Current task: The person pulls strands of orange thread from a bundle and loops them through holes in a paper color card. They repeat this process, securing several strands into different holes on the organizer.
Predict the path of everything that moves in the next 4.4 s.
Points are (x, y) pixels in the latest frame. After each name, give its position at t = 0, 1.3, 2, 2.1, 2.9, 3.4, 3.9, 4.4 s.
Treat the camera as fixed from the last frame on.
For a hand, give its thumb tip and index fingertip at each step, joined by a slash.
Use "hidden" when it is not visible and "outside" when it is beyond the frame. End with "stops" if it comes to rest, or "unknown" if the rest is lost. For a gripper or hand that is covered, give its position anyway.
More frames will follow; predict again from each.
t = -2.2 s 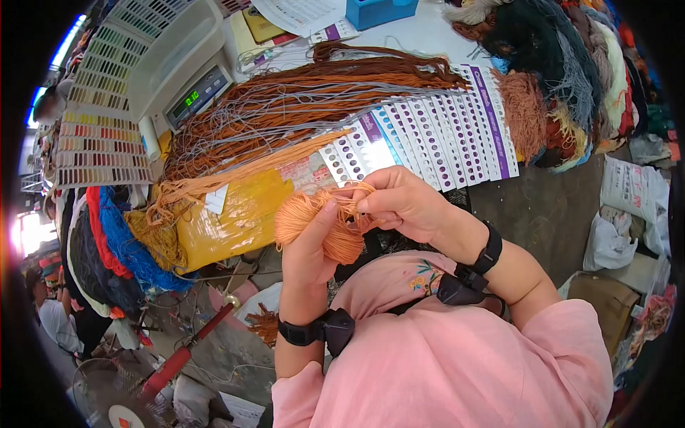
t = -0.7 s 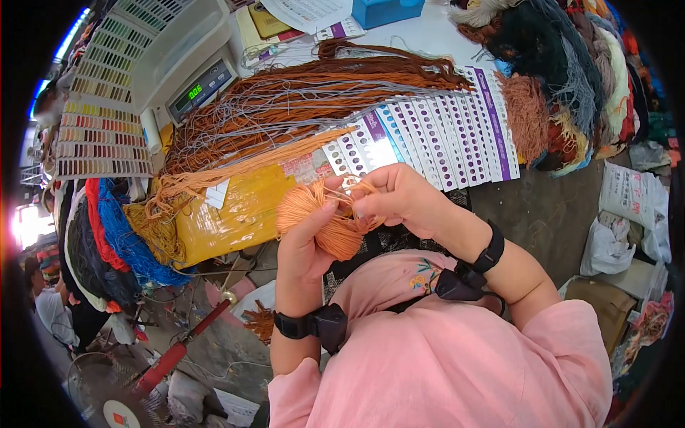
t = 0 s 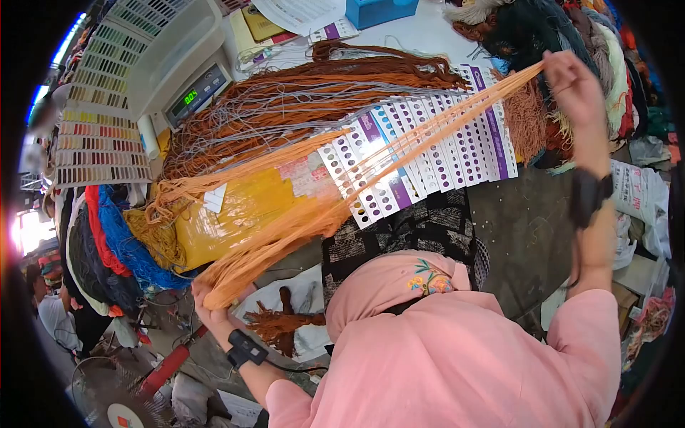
orange thread bundle: (252, 262) (351, 146) (347, 151) (342, 157) (349, 143) (357, 142) (229, 218) (298, 209)
length of orange thread strands: (439, 126) (486, 82) (485, 83) (482, 83) (477, 86) (452, 93) (282, 147) (274, 150)
blue-striped punched thread card: (401, 155) (405, 142) (400, 140) (397, 142) (406, 148) (408, 148) (402, 155) (384, 136)
left hand: (190, 288)/(191, 287) (381, 124)/(382, 127) (377, 132)/(379, 143) (369, 137)/(371, 149) (377, 122)/(380, 126) (375, 121)/(383, 113) (171, 158)/(170, 170) (286, 172)/(316, 161)
right hand: (566, 55)/(561, 54) (396, 117)/(401, 110) (399, 110)/(406, 105) (398, 114)/(403, 108) (390, 136)/(388, 113) (397, 118)/(392, 113) (386, 132)/(385, 112) (367, 160)/(366, 152)

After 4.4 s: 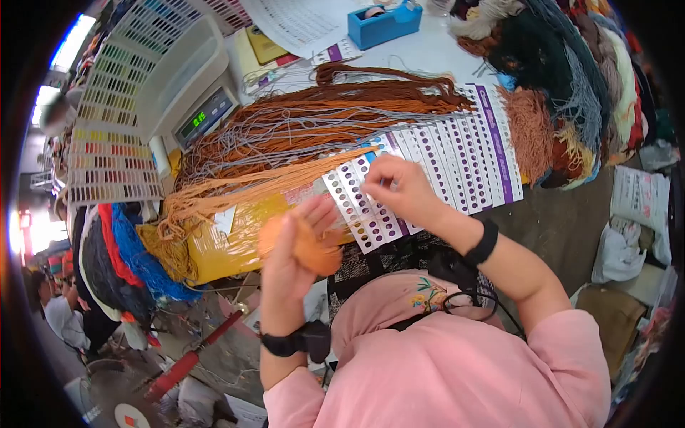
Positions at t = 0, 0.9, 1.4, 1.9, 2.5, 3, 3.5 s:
orange thread bundle: (300, 244) (326, 250) (326, 249) (328, 254) (330, 246) (337, 251) (337, 251)
left hand: (287, 211)/(316, 196) (346, 229)/(361, 210) (343, 225)/(353, 213) (321, 225)/(360, 212) (344, 219)/(358, 206) (313, 226)/(359, 196) (332, 225)/(359, 198)
right hand: (366, 193)/(366, 185) (373, 228)/(367, 234) (367, 250)/(365, 241) (398, 193)/(384, 199) (369, 226)/(372, 234) (364, 222)/(363, 229) (364, 227)/(359, 232)

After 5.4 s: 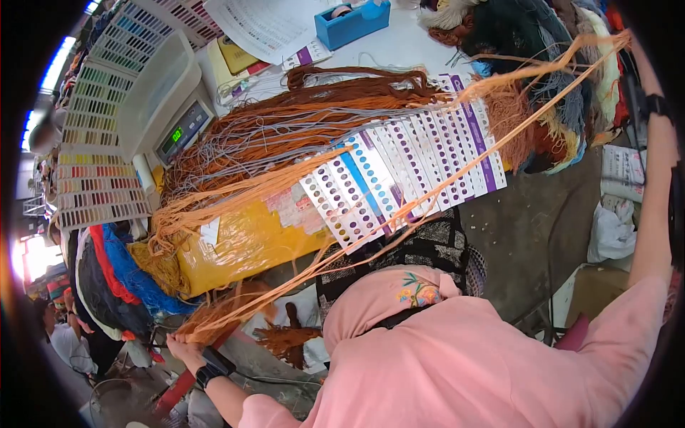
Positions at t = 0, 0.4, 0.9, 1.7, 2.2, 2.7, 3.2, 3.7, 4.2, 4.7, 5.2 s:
orange thread bundle: (219, 314) (209, 302) (344, 163) (336, 167) (338, 166) (339, 159) (339, 159) (339, 159) (340, 160) (335, 169) (338, 168)
length of orange thread strands: (535, 73) (553, 83) (466, 107) (456, 101) stops
left hand: (167, 331)/(172, 334) (151, 289)/(159, 279) (374, 140)/(374, 145) (343, 138)/(348, 137) (347, 132)/(352, 139) (362, 133)/(361, 134) (366, 133)/(365, 135) (364, 133)/(364, 136) (365, 134)/(364, 136) (348, 134)/(346, 139) (334, 133)/(341, 128)

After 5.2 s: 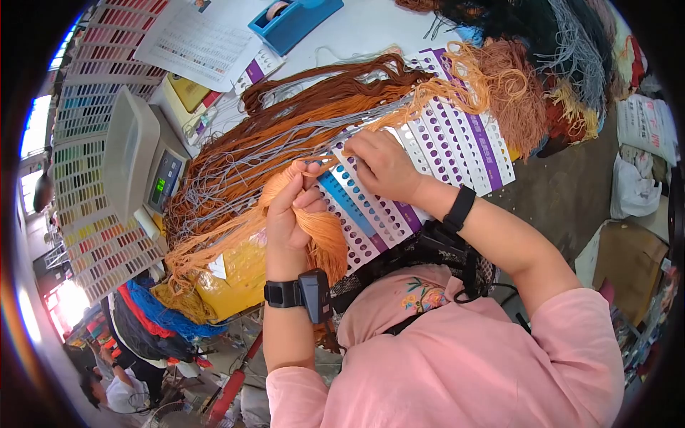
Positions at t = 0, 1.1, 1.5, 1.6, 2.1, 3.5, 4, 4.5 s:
orange thread bundle: (308, 214) (313, 204) (267, 269) (243, 284) (258, 233) (303, 191) (282, 226) (304, 203)
length of orange thread strands: (441, 92) (438, 94) (306, 179) (269, 201) (281, 193) (244, 207) (276, 196) (321, 173)
left hand: (295, 173)/(303, 165) (326, 172)/(332, 157) (217, 220)/(227, 220) (190, 236)/(200, 237) (272, 196)/(270, 180) (333, 158)/(336, 166) (294, 194)/(308, 186) (328, 170)/(330, 179)
right hand: (362, 161)/(353, 151) (366, 155)/(354, 145) (348, 172)/(345, 149) (346, 173)/(343, 150) (343, 174)/(340, 151) (346, 164)/(344, 145) (343, 166)/(338, 154) (345, 148)/(346, 143)

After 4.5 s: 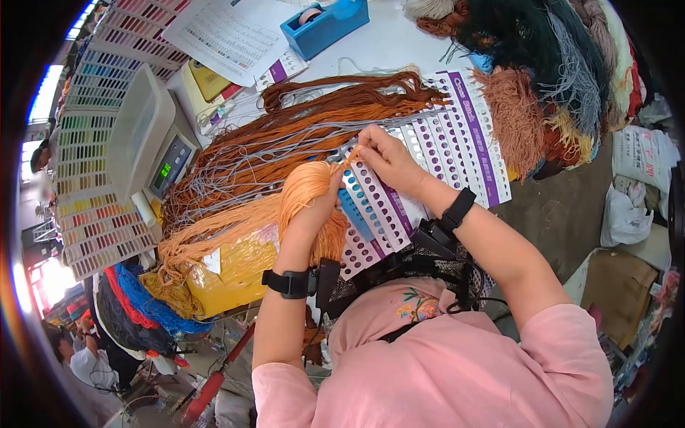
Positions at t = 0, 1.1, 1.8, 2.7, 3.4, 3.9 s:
orange thread bundle: (312, 203) (277, 218) (263, 212) (262, 297) (274, 326) (271, 330)
length of orange thread strands: (335, 174) (243, 191) (286, 177) (247, 187) stops
purple-striped punched thread card: (378, 201) (374, 210) (376, 205) (370, 216) (361, 208) (355, 203)
left hand: (340, 174)/(340, 182) (310, 193)/(307, 187) (279, 178)/(274, 176) (226, 278)/(253, 257) (248, 305)/(280, 283) (253, 318)/(284, 287)
right hand: (361, 154)/(362, 149) (355, 170)/(353, 153) (356, 169)/(357, 158) (350, 187)/(344, 170) (262, 260)/(256, 246) (290, 318)/(285, 321)

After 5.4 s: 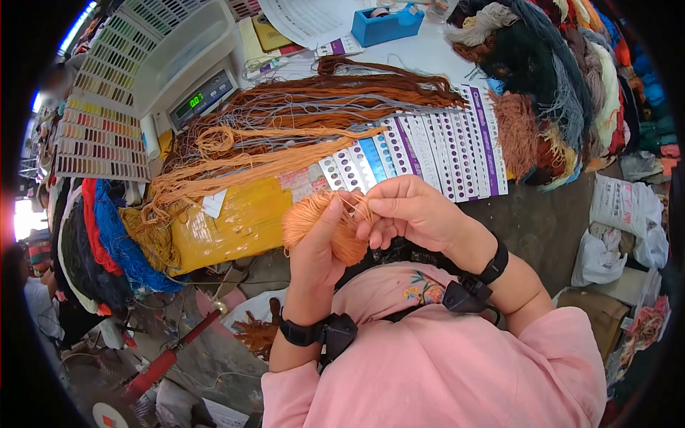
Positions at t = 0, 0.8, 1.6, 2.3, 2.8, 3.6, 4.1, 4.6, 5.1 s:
orange thread bundle: (324, 225) (327, 229) (326, 230) (326, 233) (277, 237) (324, 191) (374, 144) (379, 138) (380, 139)
length of orange thread strands: (362, 207) (364, 199) (371, 196) (369, 197) (460, 143) (549, 103) (506, 117) (506, 124) (502, 118)
purple-striped punched thread card: hidden hidden hidden hidden (422, 163) (422, 163) (436, 151) (431, 158) (425, 158)
left hand: (333, 201)/(347, 193) (337, 204)/(356, 186) (324, 202)/(347, 191) (326, 217)/(342, 206) (206, 218)/(205, 224) (297, 120)/(310, 116) (402, 129)/(399, 135) (401, 121)/(402, 123) (394, 108)/(400, 106)
right hand: (374, 202)/(358, 213) (360, 211)/(360, 220) (380, 192)/(372, 199) (373, 207)/(367, 213) (563, 103)/(553, 99) (467, 90)/(463, 90) (423, 119)/(427, 114) (418, 139)/(417, 118) (421, 129)/(418, 120)

